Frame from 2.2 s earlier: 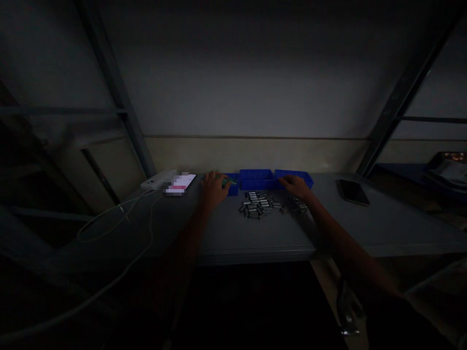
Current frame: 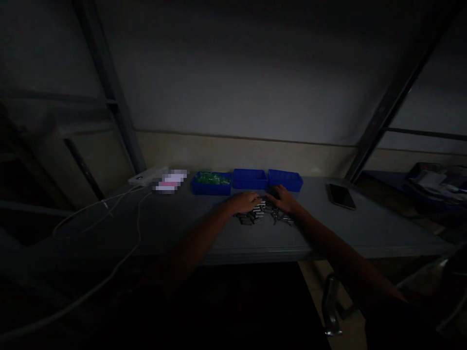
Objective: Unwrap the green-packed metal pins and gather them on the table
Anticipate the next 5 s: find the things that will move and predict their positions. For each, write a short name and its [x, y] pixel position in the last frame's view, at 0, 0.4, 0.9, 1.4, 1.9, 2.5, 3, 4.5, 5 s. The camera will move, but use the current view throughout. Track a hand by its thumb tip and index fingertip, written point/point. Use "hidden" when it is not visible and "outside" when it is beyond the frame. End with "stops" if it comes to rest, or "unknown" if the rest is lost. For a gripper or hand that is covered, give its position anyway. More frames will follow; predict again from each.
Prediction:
left hand: [261, 200]/[261, 201] [261, 202]/[259, 202] [256, 188]/[257, 182] [245, 188]/[255, 182] [246, 186]/[255, 184] [236, 177]/[236, 180] [241, 183]/[239, 184] [244, 194]/[246, 197] [243, 185]/[244, 193]
right hand: [265, 195]/[269, 188] [260, 196]/[262, 200] [266, 180]/[270, 174] [262, 188]/[267, 179] [265, 185]/[266, 183] [261, 188]/[260, 182] [263, 189]/[260, 183] [249, 197]/[246, 189] [251, 193]/[249, 191]

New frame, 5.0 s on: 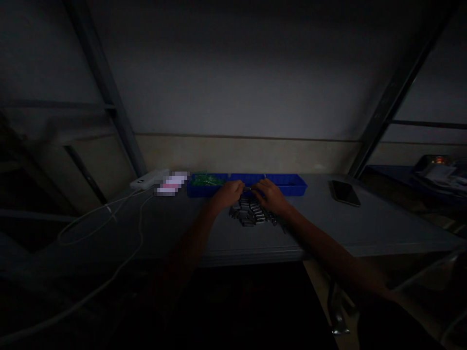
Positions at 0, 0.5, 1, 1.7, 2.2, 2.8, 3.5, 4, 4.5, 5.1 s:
left hand: [244, 185]/[244, 193] [249, 185]/[249, 191] [249, 186]/[250, 188] [249, 185]/[250, 187] [251, 186]/[251, 185] [250, 189]/[250, 193] [245, 200]/[248, 203] [244, 202]/[251, 199] [242, 199]/[244, 200] [247, 196]/[248, 194]
right hand: [252, 193]/[249, 190] [253, 190]/[251, 188] [252, 190]/[253, 186] [253, 190]/[252, 186] [255, 188]/[253, 188] [260, 184]/[260, 185] [264, 183]/[265, 183] stops

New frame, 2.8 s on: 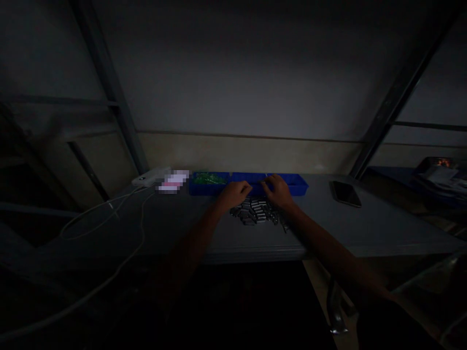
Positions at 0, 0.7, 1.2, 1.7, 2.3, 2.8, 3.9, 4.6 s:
left hand: [251, 188]/[251, 192] [246, 199]/[249, 202] [245, 201]/[253, 198] [243, 198]/[245, 199] [248, 195]/[249, 193] [250, 196]/[250, 195] [249, 201]/[248, 197] [248, 195]/[249, 195]
right hand: [262, 183]/[262, 184] [266, 182]/[266, 182] [267, 181]/[267, 182] [267, 181]/[267, 182] [266, 181]/[266, 182] [266, 180]/[266, 181] [267, 180]/[267, 181] [257, 191]/[253, 192]

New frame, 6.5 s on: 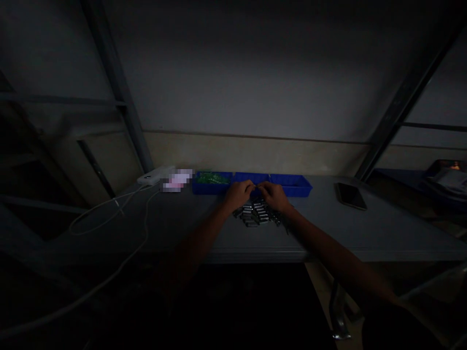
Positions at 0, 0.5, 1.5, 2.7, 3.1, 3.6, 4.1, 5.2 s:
left hand: [253, 186]/[254, 190] [255, 185]/[255, 184] [256, 184]/[257, 185] [256, 197]/[257, 200] [262, 198]/[263, 197] [258, 196]/[259, 196] [256, 185]/[257, 186] [231, 167]/[233, 170]
right hand: [259, 187]/[255, 189] [260, 185]/[260, 191] [261, 186]/[261, 190] [283, 176]/[282, 177] [281, 176]/[280, 178] [274, 179]/[273, 181] [282, 177]/[282, 178] [267, 187]/[268, 183]

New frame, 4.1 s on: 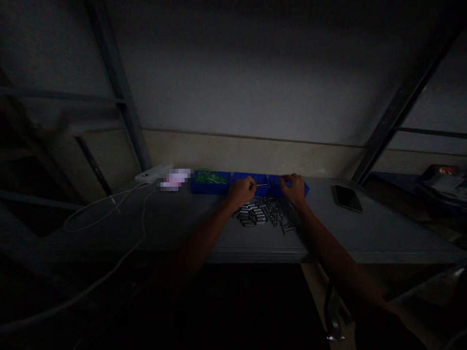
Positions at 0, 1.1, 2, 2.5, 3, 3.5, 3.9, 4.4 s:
metal pin: [260, 185] hidden [259, 183] [259, 181] [258, 181] [261, 208] hidden hidden
left hand: [255, 185]/[255, 187] [230, 167]/[232, 171] [253, 181]/[256, 181] [254, 178]/[253, 183] [257, 180]/[257, 181] [255, 211]/[250, 219] [246, 213]/[248, 214] [242, 209]/[243, 210]
right hand: [281, 178]/[280, 179] [265, 187]/[267, 184] [263, 187]/[262, 189] [263, 183]/[262, 189] [262, 185]/[263, 193] [264, 211]/[263, 214] [259, 214]/[258, 218] [316, 179]/[306, 182]

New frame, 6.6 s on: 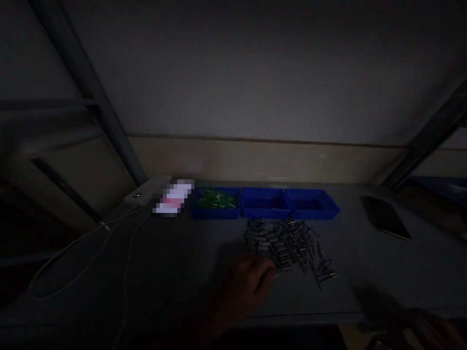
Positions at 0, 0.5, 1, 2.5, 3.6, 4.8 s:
left hand: [273, 272]/[277, 274] [282, 280]/[280, 279] [270, 260]/[274, 262] [271, 258]/[272, 261] [271, 261]/[274, 259] [260, 269]/[264, 263]

